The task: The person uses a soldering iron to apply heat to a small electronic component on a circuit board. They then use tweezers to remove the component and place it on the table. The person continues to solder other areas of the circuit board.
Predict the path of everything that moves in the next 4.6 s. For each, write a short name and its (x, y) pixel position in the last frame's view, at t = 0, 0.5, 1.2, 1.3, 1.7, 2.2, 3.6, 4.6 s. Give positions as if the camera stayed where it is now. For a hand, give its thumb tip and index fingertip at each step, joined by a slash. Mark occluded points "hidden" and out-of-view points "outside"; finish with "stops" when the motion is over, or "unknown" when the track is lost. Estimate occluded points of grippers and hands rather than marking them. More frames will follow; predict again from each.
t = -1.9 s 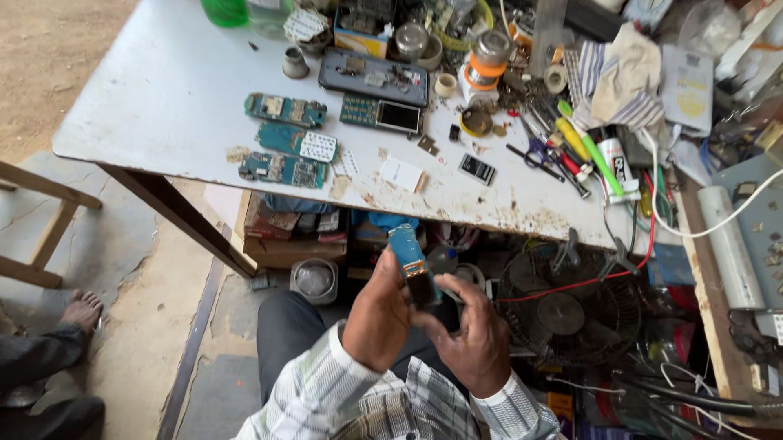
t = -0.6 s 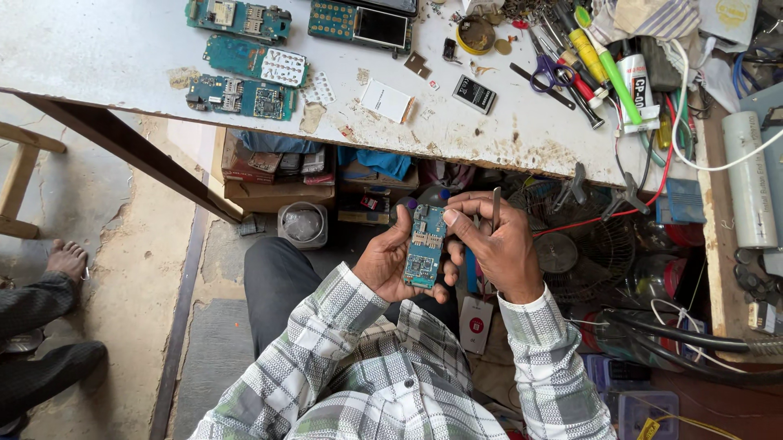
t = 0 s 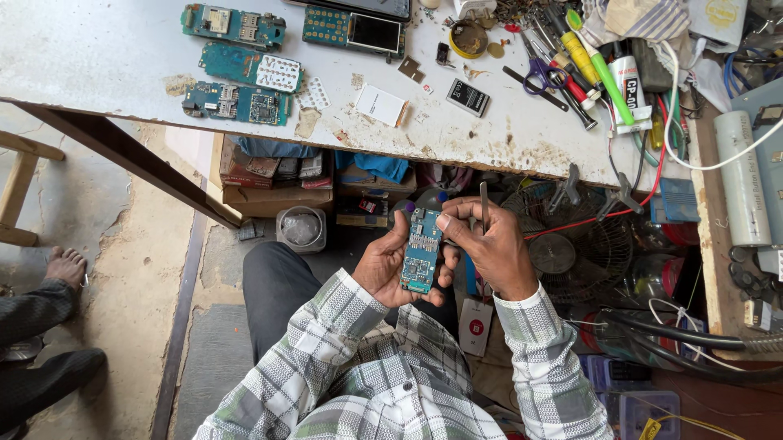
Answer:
blue circuit board with attached black screen: (421, 249) (427, 245) (440, 226) (442, 223) (476, 178) (492, 154) (494, 151) (496, 148)
metal tweezers: (485, 209) (499, 209) (552, 236) (558, 239) (596, 253) (583, 184) (619, 162) (547, 108)
left hand: (396, 211)/(447, 230) (412, 243)/(437, 232) (444, 248)/(422, 177) (443, 244)/(429, 175) (474, 200)/(486, 109) (489, 178)/(524, 63) (504, 171)/(512, 56) (338, 66)/(332, 56)
right hand: (444, 221)/(446, 216) (461, 218)/(450, 216) (497, 225)/(487, 221) (502, 227)/(490, 222) (557, 239)/(523, 239) (583, 200)/(540, 196) (587, 194)/(578, 174) (542, 81)/(550, 80)

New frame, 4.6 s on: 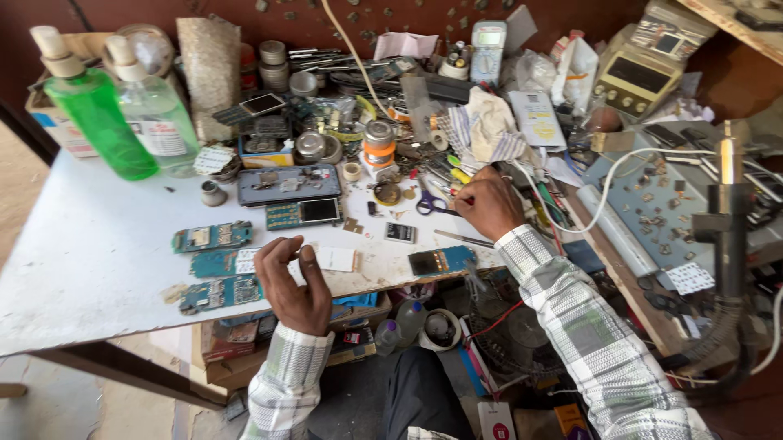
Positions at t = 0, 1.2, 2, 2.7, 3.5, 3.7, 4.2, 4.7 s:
thin wooden stick: hidden (400, 178) (396, 186) (398, 184) (470, 201) (485, 217) (502, 224) (475, 242)
left hand: (305, 248)/(299, 242) (310, 245)/(303, 233) (311, 245)/(306, 234) (311, 246)/(305, 234) (313, 244)/(308, 235) (312, 246)/(308, 237) (314, 247)/(310, 241) (334, 250)/(325, 238)
right hand: (455, 206)/(460, 203) (398, 180)/(400, 173) (396, 181)/(397, 179) (397, 180)/(398, 176) (469, 205)/(467, 197) (485, 220)/(484, 210) (497, 227)/(500, 218) (472, 247)/(475, 239)

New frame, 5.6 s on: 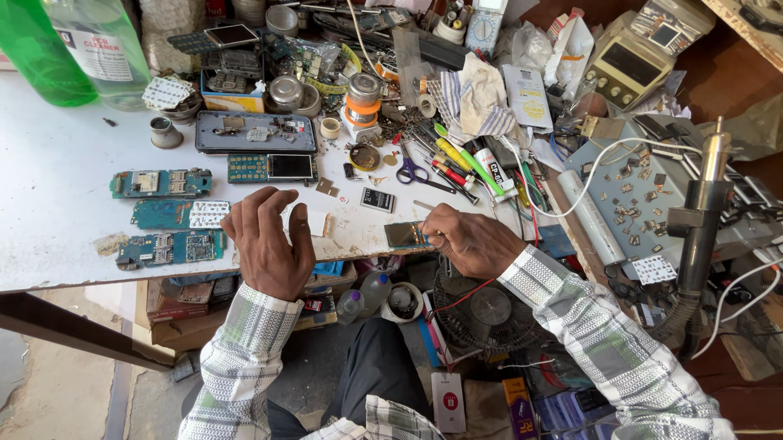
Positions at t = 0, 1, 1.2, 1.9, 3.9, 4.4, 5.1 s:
metal tweezers: (425, 205) (425, 205) (425, 205) (451, 215) hidden (359, 325) (413, 290)
thin wooden stick: (427, 233) (428, 242) (431, 233) (442, 202) stops
yellow soldering iron: hidden hidden hidden hidden outside (755, 388) (534, 247)
left hand: (300, 208)/(290, 194) (299, 209)/(291, 195) (299, 209)/(291, 195) (340, 225)/(312, 196) (434, 318)/(438, 311) (367, 299)/(369, 294) (405, 273)/(411, 264)
right hand: (430, 239)/(433, 224) (445, 254)/(443, 248) (456, 232)/(453, 224) (470, 225)/(473, 210) outside (778, 377)/outside (505, 252)/(518, 236)

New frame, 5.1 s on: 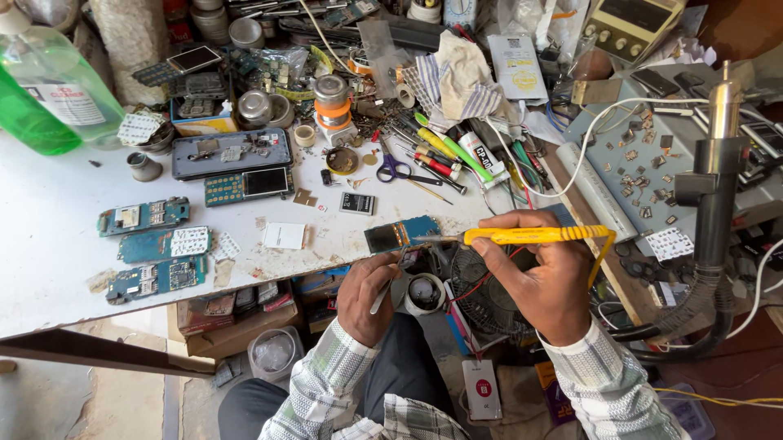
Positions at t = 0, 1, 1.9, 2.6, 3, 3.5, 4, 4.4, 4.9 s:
yellow soldering iron: (514, 236) (503, 226) (498, 227) (498, 230) (500, 227) (508, 213) stops
right hand: (483, 244)/(495, 226) (471, 235)/(485, 216) (466, 239)/(476, 221) (468, 243)/(476, 223) (470, 240)/(481, 219) (484, 225)/(492, 206) stops

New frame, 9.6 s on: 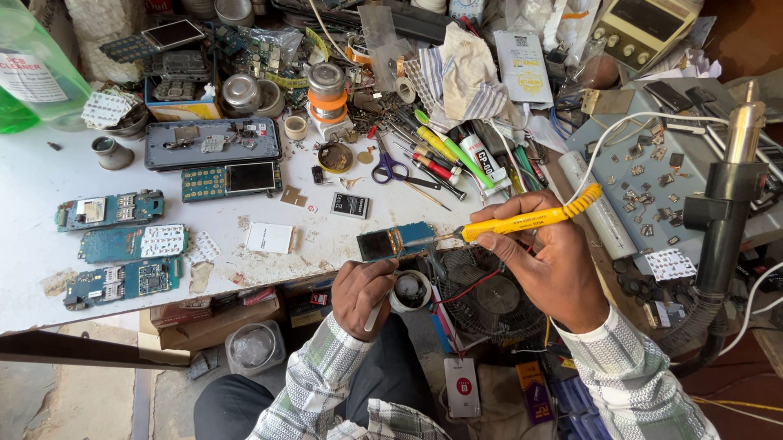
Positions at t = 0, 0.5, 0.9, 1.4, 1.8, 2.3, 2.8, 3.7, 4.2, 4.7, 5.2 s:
yellow soldering iron: (508, 224) (506, 225) (508, 220) (507, 199) (504, 218) (504, 219) (506, 207) (505, 226) (508, 213) (509, 219) (509, 223)
right hand: (485, 239)/(499, 218) (484, 241)/(499, 218) (486, 235)/(500, 214) (490, 214)/(502, 191) (485, 233)/(495, 212) (483, 232)/(496, 212) (486, 224)/(501, 200) (481, 240)/(497, 218) (484, 229)/(500, 205) (486, 234)/(500, 212) (484, 236)/(501, 214)

